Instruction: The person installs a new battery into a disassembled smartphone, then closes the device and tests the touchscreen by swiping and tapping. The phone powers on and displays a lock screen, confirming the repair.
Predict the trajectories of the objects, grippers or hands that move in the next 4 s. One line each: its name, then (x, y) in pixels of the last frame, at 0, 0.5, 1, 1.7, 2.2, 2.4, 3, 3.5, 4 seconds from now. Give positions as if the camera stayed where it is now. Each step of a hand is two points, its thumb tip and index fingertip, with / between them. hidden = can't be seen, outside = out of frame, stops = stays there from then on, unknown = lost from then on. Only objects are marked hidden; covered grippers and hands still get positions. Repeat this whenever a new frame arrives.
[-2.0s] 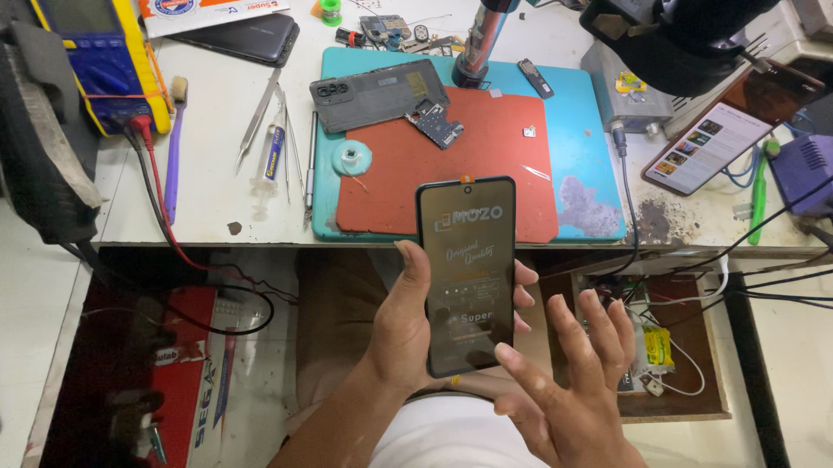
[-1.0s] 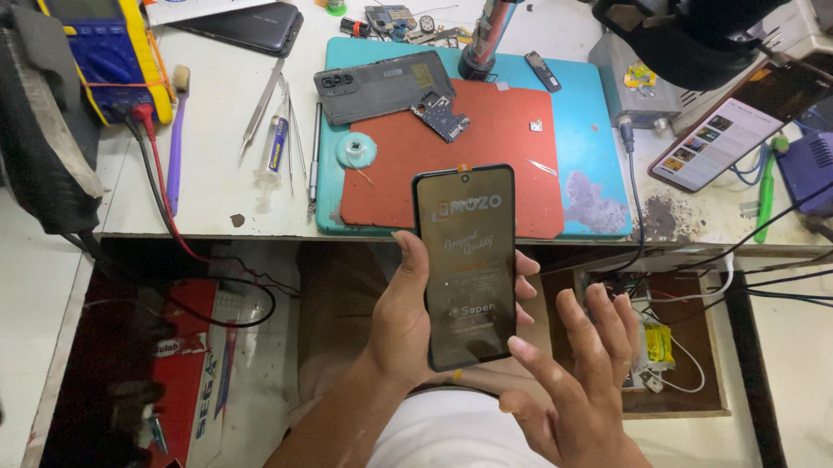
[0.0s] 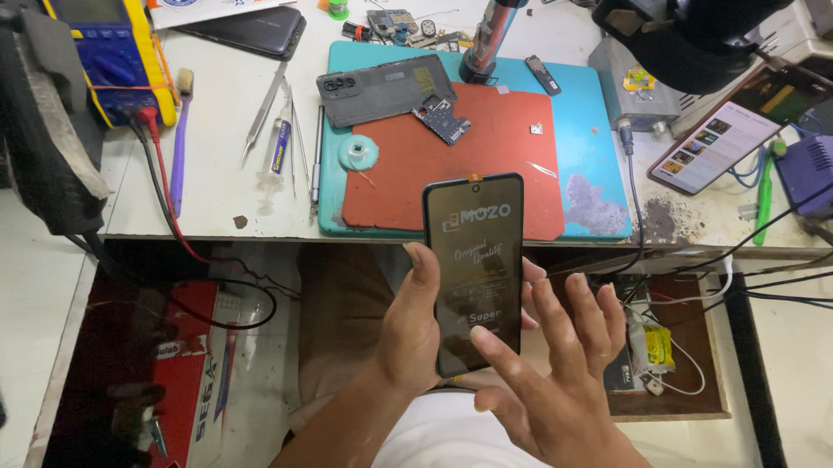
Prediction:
left hand: (408, 243)/(513, 248) (407, 242)/(515, 251) (407, 243)/(513, 247) (401, 239)/(509, 238) (400, 239)/(507, 237) (398, 238)/(505, 233) (393, 236)/(500, 225) (393, 239)/(502, 232) (393, 239)/(502, 232)
right hand: (472, 400)/(475, 332) (488, 375)/(499, 308) (468, 387)/(478, 322) (501, 383)/(512, 320) (513, 383)/(528, 317) (511, 383)/(528, 316) (491, 404)/(500, 350) (472, 400)/(476, 346) (473, 403)/(475, 346)

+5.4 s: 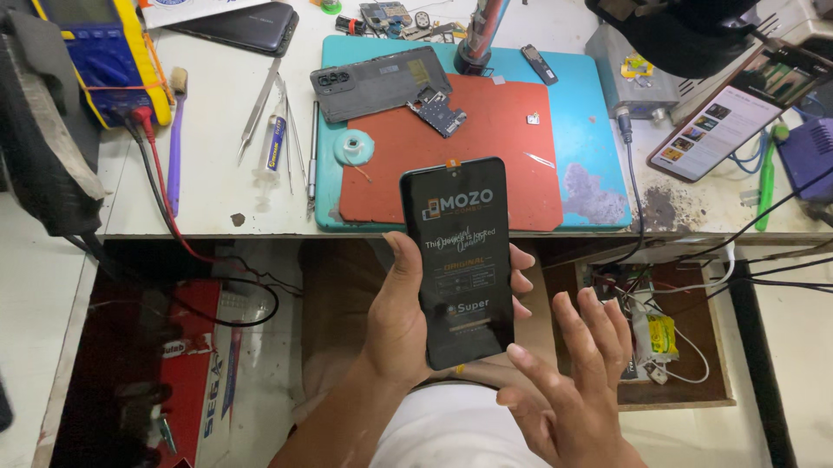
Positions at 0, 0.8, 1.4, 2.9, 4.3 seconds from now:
smartphone with printed screen film: (459, 263) (466, 267) (468, 266) (487, 286) (516, 300)
left hand: (386, 234)/(499, 225) (393, 236)/(505, 234) (395, 233)/(512, 236) (430, 242)/(537, 253) (454, 262)/(539, 272)
right hand: (498, 395)/(514, 344) (461, 403)/(465, 360) (551, 350)/(547, 306) (511, 347)/(500, 321) (538, 345)/(555, 273)

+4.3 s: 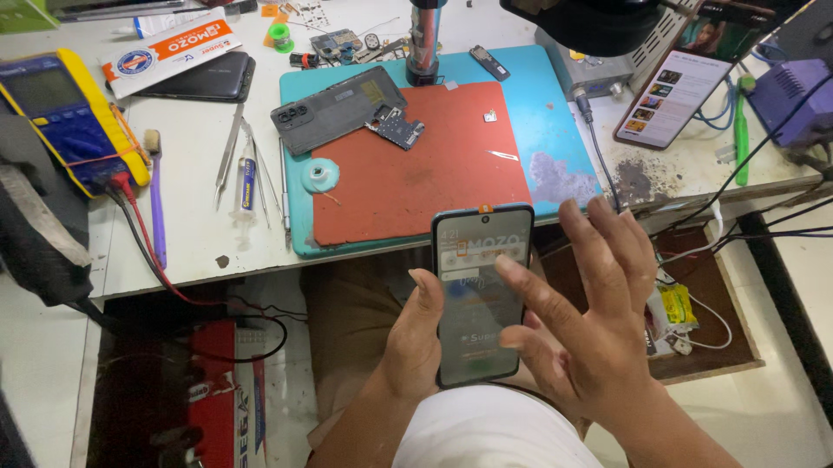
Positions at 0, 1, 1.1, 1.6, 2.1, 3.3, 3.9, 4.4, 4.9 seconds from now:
smartphone with printed screen film: (480, 294) (457, 281) (455, 281) (455, 274) (453, 272) (448, 270) (447, 269) (457, 274) (448, 259)
left hand: (413, 270)/(500, 261) (384, 258)/(493, 245) (381, 256)/(492, 240) (383, 252)/(488, 236) (379, 251)/(485, 234) (372, 249)/(479, 228) (374, 249)/(475, 230) (386, 255)/(486, 233) (478, 282)/(415, 198)
right hand: (498, 335)/(503, 262) (502, 398)/(496, 340) (488, 424)/(478, 363) (501, 401)/(487, 342) (506, 376)/(512, 305) (507, 367)/(511, 309) (529, 348)/(530, 304) (485, 324)/(480, 305) (478, 301)/(491, 284)

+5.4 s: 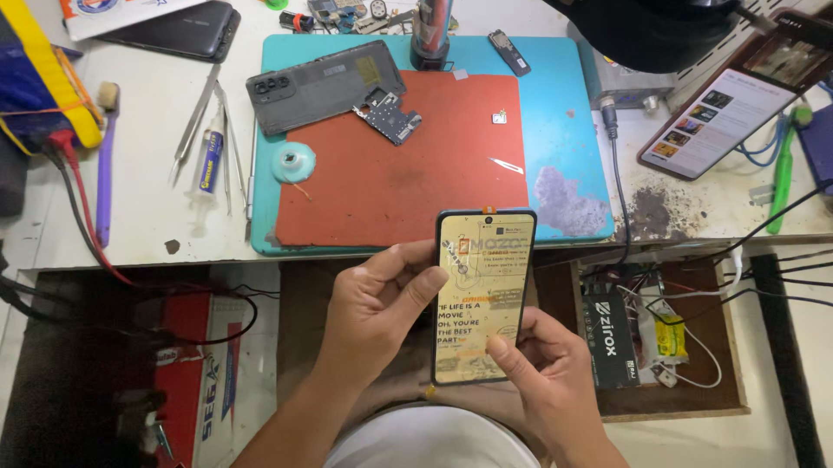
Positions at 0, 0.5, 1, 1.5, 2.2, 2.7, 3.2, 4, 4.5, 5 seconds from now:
smartphone with printed screen film: (480, 296) (490, 300) (507, 236) (531, 202) (517, 189) (502, 199) (509, 203) (500, 203) (498, 169) (473, 162)
left hand: (438, 274)/(449, 248) (475, 293)/(484, 166) (513, 233)/(485, 118) (529, 192)/(485, 106) (468, 184)/(451, 118) (459, 217)/(423, 147) (412, 196)/(428, 162) (432, 170)/(432, 125) (432, 170)/(428, 130) (420, 162)/(406, 121)
right hand: (494, 343)/(489, 327) (527, 333)/(494, 309) (565, 320)/(548, 258) (571, 301)/(537, 258) (612, 240)/(555, 231) (527, 261)/(550, 207) (550, 247)/(553, 210) (528, 234)/(554, 212) (575, 190)/(562, 164) (549, 167)/(538, 154)

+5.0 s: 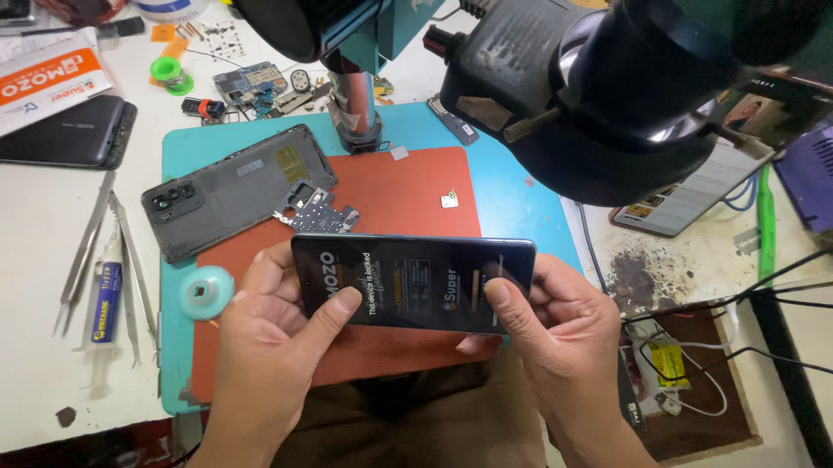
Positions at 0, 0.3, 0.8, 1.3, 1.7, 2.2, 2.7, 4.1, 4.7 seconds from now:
smartphone with printed screen film: (413, 285) (417, 275) (444, 264) (468, 243) (475, 233) (468, 262) (481, 272) (475, 257) (476, 260)
left hand: (350, 294)/(330, 243) (359, 286)/(331, 225) (341, 251)/(338, 222) (368, 249)/(361, 215) (383, 221)/(379, 181) (368, 240)/(327, 184) (362, 240)/(338, 200) (348, 244)/(347, 218) (359, 241)/(340, 189)
right hand: (498, 286)/(485, 262) (496, 276)/(486, 259) (539, 268)/(518, 245) (554, 250)/(543, 220) (569, 247)/(554, 211) (555, 266)/(517, 230) (561, 266)/(523, 227) (554, 252)/(527, 222) (538, 252)/(516, 236)

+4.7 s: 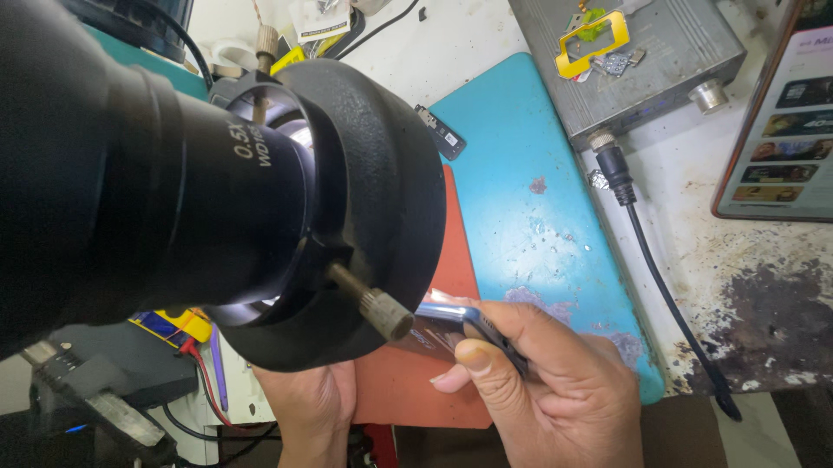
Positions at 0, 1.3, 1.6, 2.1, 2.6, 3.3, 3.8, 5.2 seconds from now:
smartphone with printed screen film: (436, 333) (359, 323) (383, 338) (355, 358) (269, 376) (271, 360) (279, 374) (323, 430)
left hand: (327, 323)/(295, 286) (255, 278)/(260, 254) (345, 394)/(343, 336) (367, 427)/(385, 373) (316, 429)/(321, 383) (326, 433)/(326, 375) (327, 442)/(335, 376) outside/(364, 371)
right hand: (463, 346)/(457, 313) (474, 328)/(438, 272) (470, 332)/(434, 277) (474, 324)/(435, 292) (446, 405)/(428, 324) (413, 412)/(420, 402) (410, 417)/(416, 409) outside/(424, 255)

